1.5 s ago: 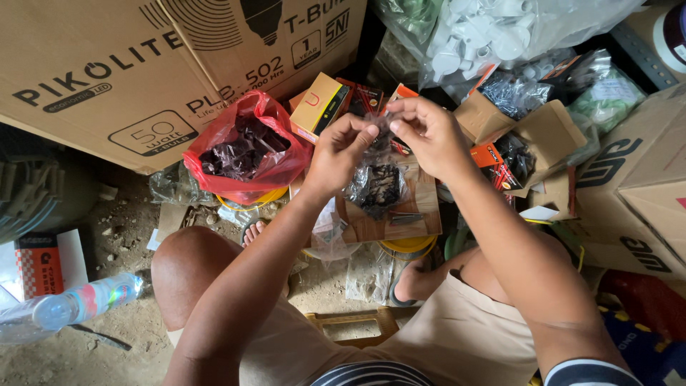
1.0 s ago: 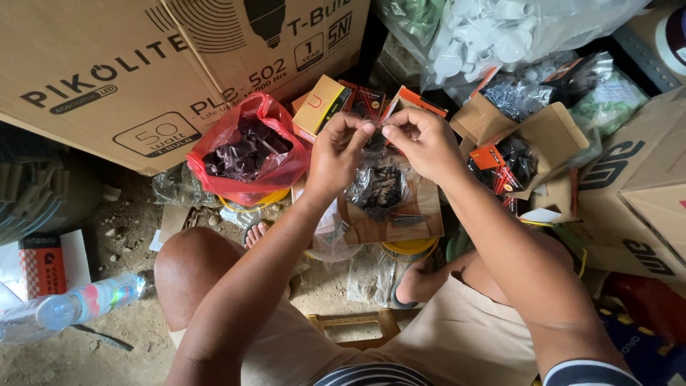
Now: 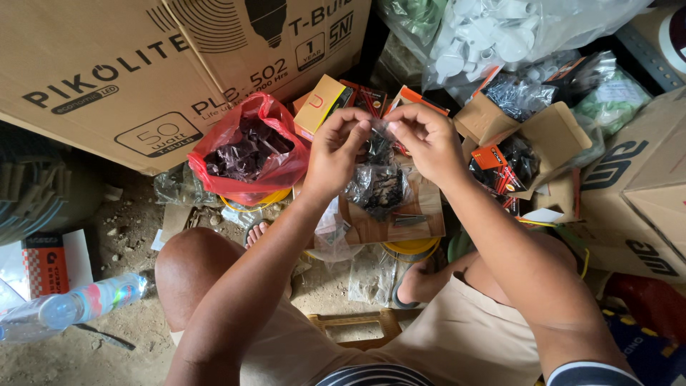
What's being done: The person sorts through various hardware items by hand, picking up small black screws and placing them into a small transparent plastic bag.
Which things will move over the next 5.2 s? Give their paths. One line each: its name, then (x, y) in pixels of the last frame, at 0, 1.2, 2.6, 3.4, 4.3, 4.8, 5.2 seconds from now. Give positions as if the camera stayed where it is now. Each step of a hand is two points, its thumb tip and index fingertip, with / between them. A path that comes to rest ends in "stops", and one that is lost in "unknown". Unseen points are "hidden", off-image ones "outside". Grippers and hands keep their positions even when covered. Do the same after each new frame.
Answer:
small pink and metal stapler: (409, 220) (409, 220) (409, 220) (409, 220) (409, 220) (400, 221) (423, 150)
left hand: (368, 123)/(370, 119) (381, 134)/(376, 118) (374, 134)/(376, 119) (377, 136)/(379, 133) (375, 133)/(375, 130) (369, 128)/(369, 126) (376, 135)/(377, 133)
right hand: (390, 121)/(386, 115) (396, 133)/(392, 127) (401, 122)/(391, 125) (394, 141)/(391, 142) (411, 210)/(425, 200) (401, 238)/(405, 228) (424, 162)/(415, 142)

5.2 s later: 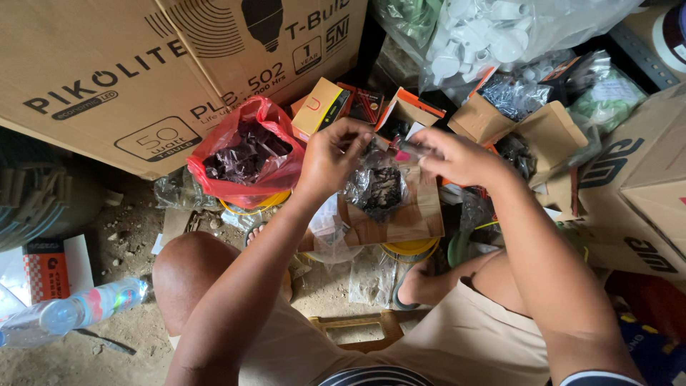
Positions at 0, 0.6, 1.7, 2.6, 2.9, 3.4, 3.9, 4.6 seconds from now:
small clear plastic bag filled with screws: (374, 149) (380, 154) (382, 158) stops
small pink and metal stapler: (416, 150) (402, 151) (407, 142) (412, 158) (410, 153) (400, 142) (412, 150) (400, 161)
left hand: (372, 137)/(373, 134) (377, 144)/(380, 140) (385, 146)/(387, 143) (389, 149)/(391, 145) (388, 148)/(389, 143) (381, 145)/(386, 142) (385, 143)/(386, 141) (390, 150)/(391, 147)
right hand: (420, 163)/(411, 143) (385, 166)/(393, 141) (388, 157)/(403, 162) (400, 164)/(401, 151) (399, 160)/(400, 149) (387, 155)/(405, 162) (403, 158)/(402, 145) (388, 169)/(394, 154)

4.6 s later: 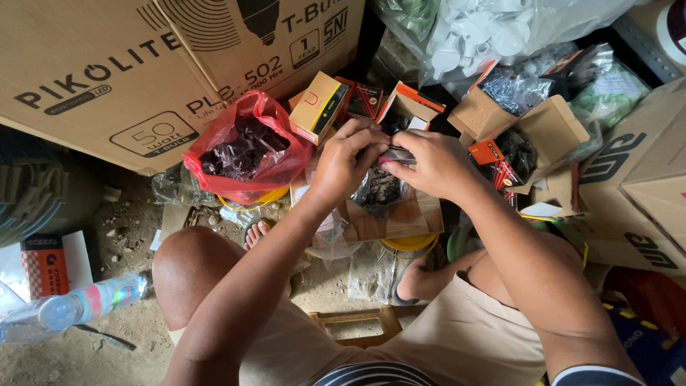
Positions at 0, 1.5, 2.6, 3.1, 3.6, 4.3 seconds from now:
small clear plastic bag filled with screws: (382, 157) (372, 160) (283, 141) hidden hidden hidden
small pink and metal stapler: (397, 157) (408, 130) (420, 161) (409, 182) (414, 196) (418, 211)
left hand: (388, 145)/(389, 142) (391, 170)/(388, 163) (296, 149)/(286, 145) (290, 118)/(297, 108) (363, 166)/(360, 155) (355, 170)/(357, 153)
right hand: (386, 164)/(393, 149) (401, 150)/(411, 158) (416, 169)/(417, 158) (402, 195)/(411, 177) (414, 196)/(425, 194) (369, 187)/(386, 197)

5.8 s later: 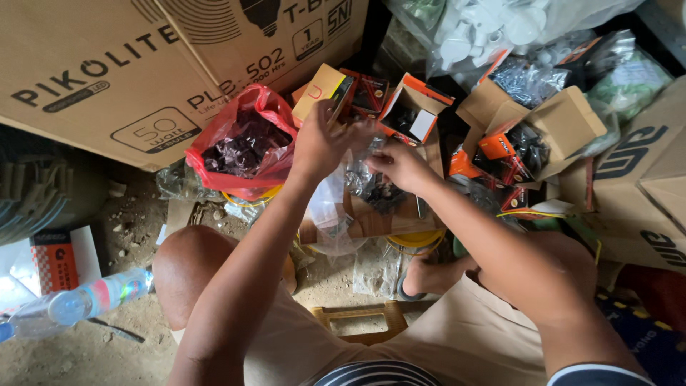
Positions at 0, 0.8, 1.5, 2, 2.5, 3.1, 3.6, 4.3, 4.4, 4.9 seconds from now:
small clear plastic bag: (362, 145) (381, 142) (386, 136) (392, 142) (382, 135) (371, 140) (370, 137) (369, 143) stops
left hand: (358, 126)/(334, 101) (397, 120)/(395, 135) (397, 114)/(400, 114) (407, 133)/(388, 122) (393, 124)/(394, 137) (378, 125)/(381, 130) (372, 131)/(377, 131) stops
right hand: (368, 161)/(369, 162) (376, 158)/(379, 166) (387, 154)/(387, 157) (399, 143)/(403, 149) (398, 140)/(397, 154) (392, 175)/(396, 177) (367, 191)/(370, 175) (383, 184)/(384, 179) (385, 180)/(386, 177) (391, 172)/(387, 167)

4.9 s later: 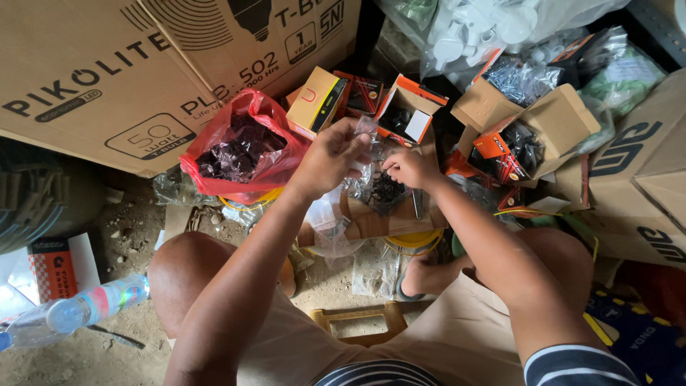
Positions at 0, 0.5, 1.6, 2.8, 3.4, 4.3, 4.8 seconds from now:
small clear plastic bag: (366, 145) (370, 143) (374, 143) (389, 159) stops
pinch of small black screws: (387, 169) (388, 162) (420, 110) (405, 134) (400, 137) hidden hidden
left hand: (369, 137)/(373, 133) (372, 139)/(375, 131) (380, 135)/(378, 142) (397, 166)/(394, 156) (399, 164)/(393, 154) (395, 152)/(393, 146) (388, 138)/(393, 136)
right hand: (388, 172)/(384, 168) (389, 165)/(386, 163) (425, 117)/(420, 101) (410, 122)/(406, 122) (407, 125)/(404, 124) (403, 154)/(405, 143) (394, 156)/(393, 161)

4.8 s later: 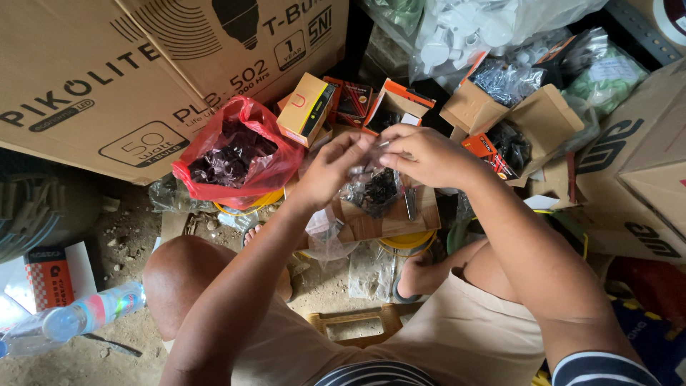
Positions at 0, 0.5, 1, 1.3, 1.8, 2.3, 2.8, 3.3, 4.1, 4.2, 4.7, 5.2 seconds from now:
small clear plastic bag: (371, 158) (380, 159) (367, 155) (354, 135) (368, 161) (360, 151) (357, 142) (362, 151) (355, 145) stops
left hand: (372, 140)/(379, 138) (374, 151)/(384, 157) (362, 140)/(370, 148) (336, 120)/(345, 128) (358, 148)/(364, 158) (348, 134)/(355, 145) (342, 126)/(348, 135) (351, 132)/(360, 139) (341, 122)/(351, 135) (338, 122)/(349, 134) (339, 120)/(348, 132) (336, 118)/(344, 130)
right hand: (380, 158)/(379, 163) (384, 169)/(377, 169) (388, 160)/(370, 154) (401, 130)/(398, 129) (383, 196)/(373, 179) (373, 190)/(382, 195) (383, 128)/(382, 111) (379, 133)/(378, 117) (376, 201)/(369, 182) (377, 199)/(371, 184) (375, 189)/(374, 188) (379, 149)/(376, 137)

